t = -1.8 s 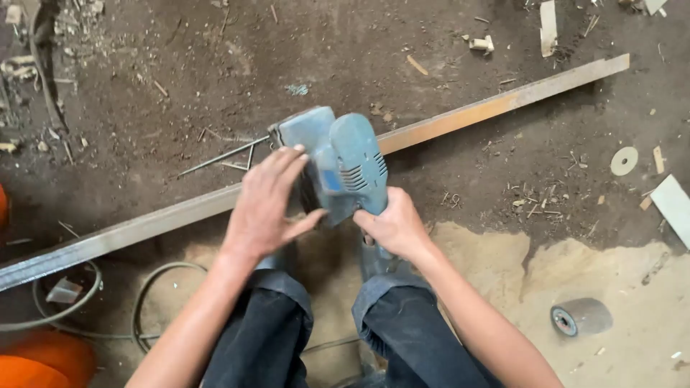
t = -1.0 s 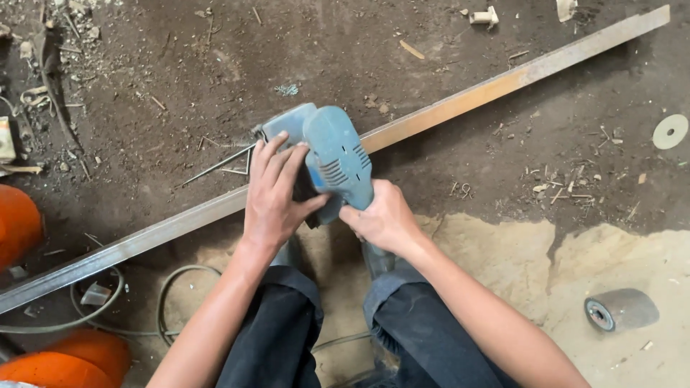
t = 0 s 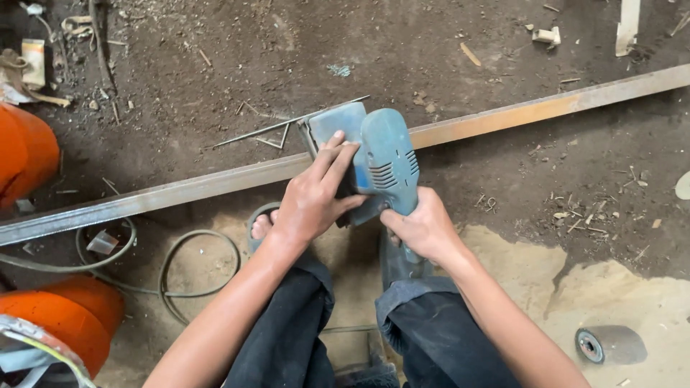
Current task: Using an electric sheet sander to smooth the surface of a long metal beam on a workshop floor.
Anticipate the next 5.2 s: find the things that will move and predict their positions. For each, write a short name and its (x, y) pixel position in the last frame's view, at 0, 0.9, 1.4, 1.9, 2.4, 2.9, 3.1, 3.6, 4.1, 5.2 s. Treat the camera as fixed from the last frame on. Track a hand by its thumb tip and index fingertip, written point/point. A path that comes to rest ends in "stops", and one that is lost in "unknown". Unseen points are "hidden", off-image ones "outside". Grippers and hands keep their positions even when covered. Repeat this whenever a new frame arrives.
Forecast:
blue electric sheet sander: (369, 162) (365, 135) (360, 138) (424, 100) (357, 146) (386, 139) (398, 138) (456, 124) (469, 112) (401, 142)
left hand: (363, 201)/(354, 145) (353, 174)/(345, 108) (352, 177)/(342, 112) (391, 133)/(407, 65) (344, 188)/(345, 122) (372, 177)/(376, 116) (390, 172)/(394, 115) (429, 160)/(453, 97) (436, 151)/(469, 80) (388, 178)/(398, 120)
right hand: (382, 214)/(389, 226) (374, 182)/(375, 186) (367, 184)/(376, 194) (411, 158)/(420, 165) (364, 196)/(367, 200) (394, 191)/(405, 201) (408, 189)/(408, 201) (453, 172)/(455, 176) (457, 168)/(466, 173) (419, 188)/(421, 200)

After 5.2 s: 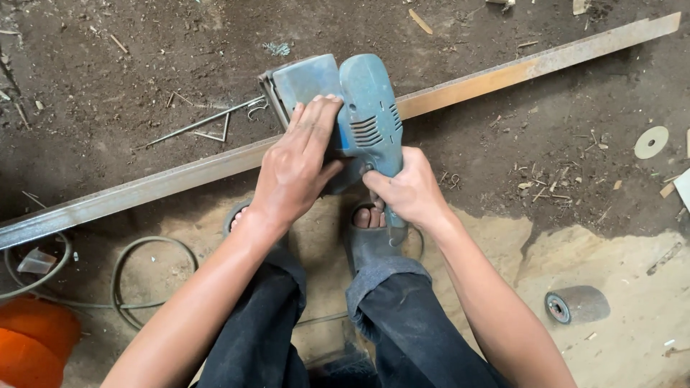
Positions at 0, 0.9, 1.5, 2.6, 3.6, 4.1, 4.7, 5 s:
blue electric sheet sander: (347, 124) (415, 102) (460, 95) (378, 123) (381, 119) (379, 122) (346, 131) (357, 129)
left hand: (340, 164)/(338, 100) (397, 138)/(408, 78) (327, 133)/(329, 88) (337, 182)/(312, 105) (399, 158)/(340, 82) (386, 162)/(333, 78) (358, 178)/(284, 89) (335, 180)/(281, 86)
right hand: (371, 173)/(375, 186) (419, 154)/(417, 166) (464, 145)/(461, 152) (360, 196)/(369, 186) (367, 213)/(392, 161) (357, 190)/(390, 104) (324, 206)/(352, 118) (365, 196)/(387, 108)

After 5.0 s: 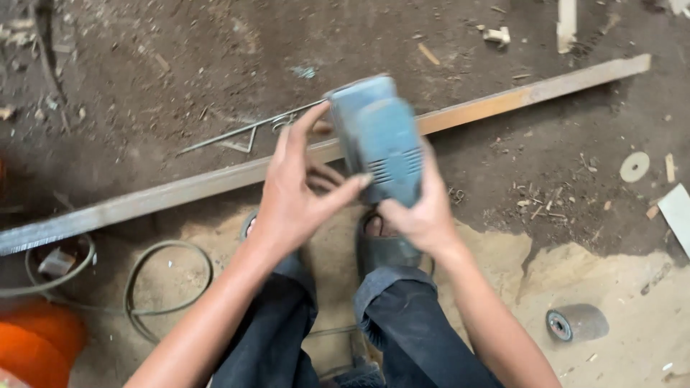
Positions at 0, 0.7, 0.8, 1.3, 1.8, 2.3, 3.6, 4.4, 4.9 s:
blue electric sheet sander: (379, 142) (428, 148) (417, 148) (397, 149) (382, 152) (391, 162) (409, 163) stops
left hand: (365, 183)/(322, 102) (320, 181)/(329, 166) (324, 182)/(336, 167) (326, 192)/(336, 174) (293, 180)/(291, 146) (283, 171)/(291, 145) stops
right hand: (385, 202)/(406, 125) (459, 195)/(449, 192) (443, 196)/(426, 163) (404, 190)/(417, 147) (374, 192)/(401, 148) (388, 201)/(423, 155) (398, 203)/(442, 159) (397, 213)/(441, 165) (405, 203)/(438, 161)

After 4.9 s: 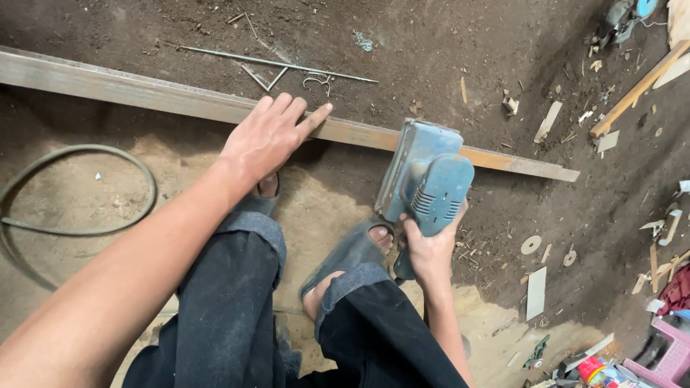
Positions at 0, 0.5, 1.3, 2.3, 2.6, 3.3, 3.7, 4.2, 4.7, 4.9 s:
blue electric sheet sander: (428, 183) (438, 165) (454, 123) (429, 173) (447, 143) (447, 158) (472, 164) (454, 156) (473, 163) (485, 167)
right hand: (411, 215)/(455, 190) (416, 194)/(464, 167) (434, 154)/(481, 119) (407, 206)/(458, 177) (426, 173)/(465, 148) (428, 191)/(468, 163) (453, 192)/(504, 167) (437, 188)/(471, 165) (448, 190)/(484, 172) (465, 194)/(505, 177)

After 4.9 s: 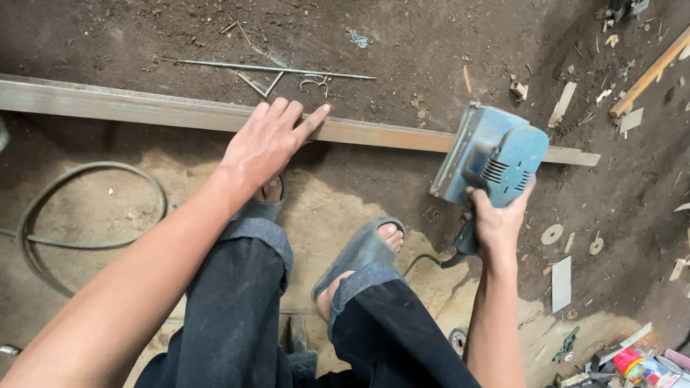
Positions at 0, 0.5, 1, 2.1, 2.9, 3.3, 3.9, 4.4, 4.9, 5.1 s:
blue electric sheet sander: (492, 160) (485, 160) (512, 162) (526, 159) (526, 161) (479, 154) (509, 161) (532, 161) (524, 152) (507, 155)
left hand: (301, 139)/(325, 107) (299, 139)/(326, 107) (299, 141)/(326, 107) (302, 140)/(326, 107) (299, 142)/(328, 108) (299, 144)/(326, 110) (298, 143)/(325, 110) (300, 144)/(333, 120) (302, 147)/(336, 131) (301, 148)/(336, 132)
right hand: (472, 189)/(513, 168) (472, 188)/(503, 173) (494, 179)/(542, 163) (512, 172)/(549, 167) (517, 175)/(534, 173) (458, 173)/(465, 185) (515, 169)/(484, 189) (573, 176)/(508, 183) (556, 167)/(496, 186) (532, 164)/(478, 189)

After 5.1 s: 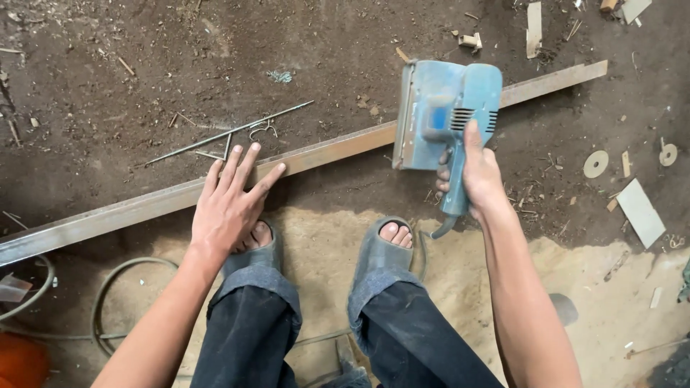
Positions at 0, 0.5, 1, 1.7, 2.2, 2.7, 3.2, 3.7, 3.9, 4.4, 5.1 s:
blue electric sheet sander: (448, 119) (398, 129) (368, 145) (380, 127) (354, 133) (373, 127) (421, 136) (408, 119) (380, 130) (368, 151) (373, 154)
left hand: (263, 191)/(282, 167) (263, 194)/(284, 170) (257, 200)/(286, 176) (256, 199)/(286, 175) (256, 198)/(286, 174) (255, 199)/(284, 175) (253, 199)/(284, 176) (258, 201)/(283, 173) (276, 190)/(275, 159) (306, 167)/(314, 154) (318, 167)/(323, 161)
right hand: (474, 118)/(440, 162) (413, 136)/(402, 178) (378, 185)/(384, 188) (412, 151)/(393, 178) (378, 158)/(365, 188) (395, 148)/(385, 167) (410, 166)/(420, 180) (403, 143)/(407, 169) (378, 158)/(390, 187) (381, 171)/(381, 200) (391, 178)/(378, 201)

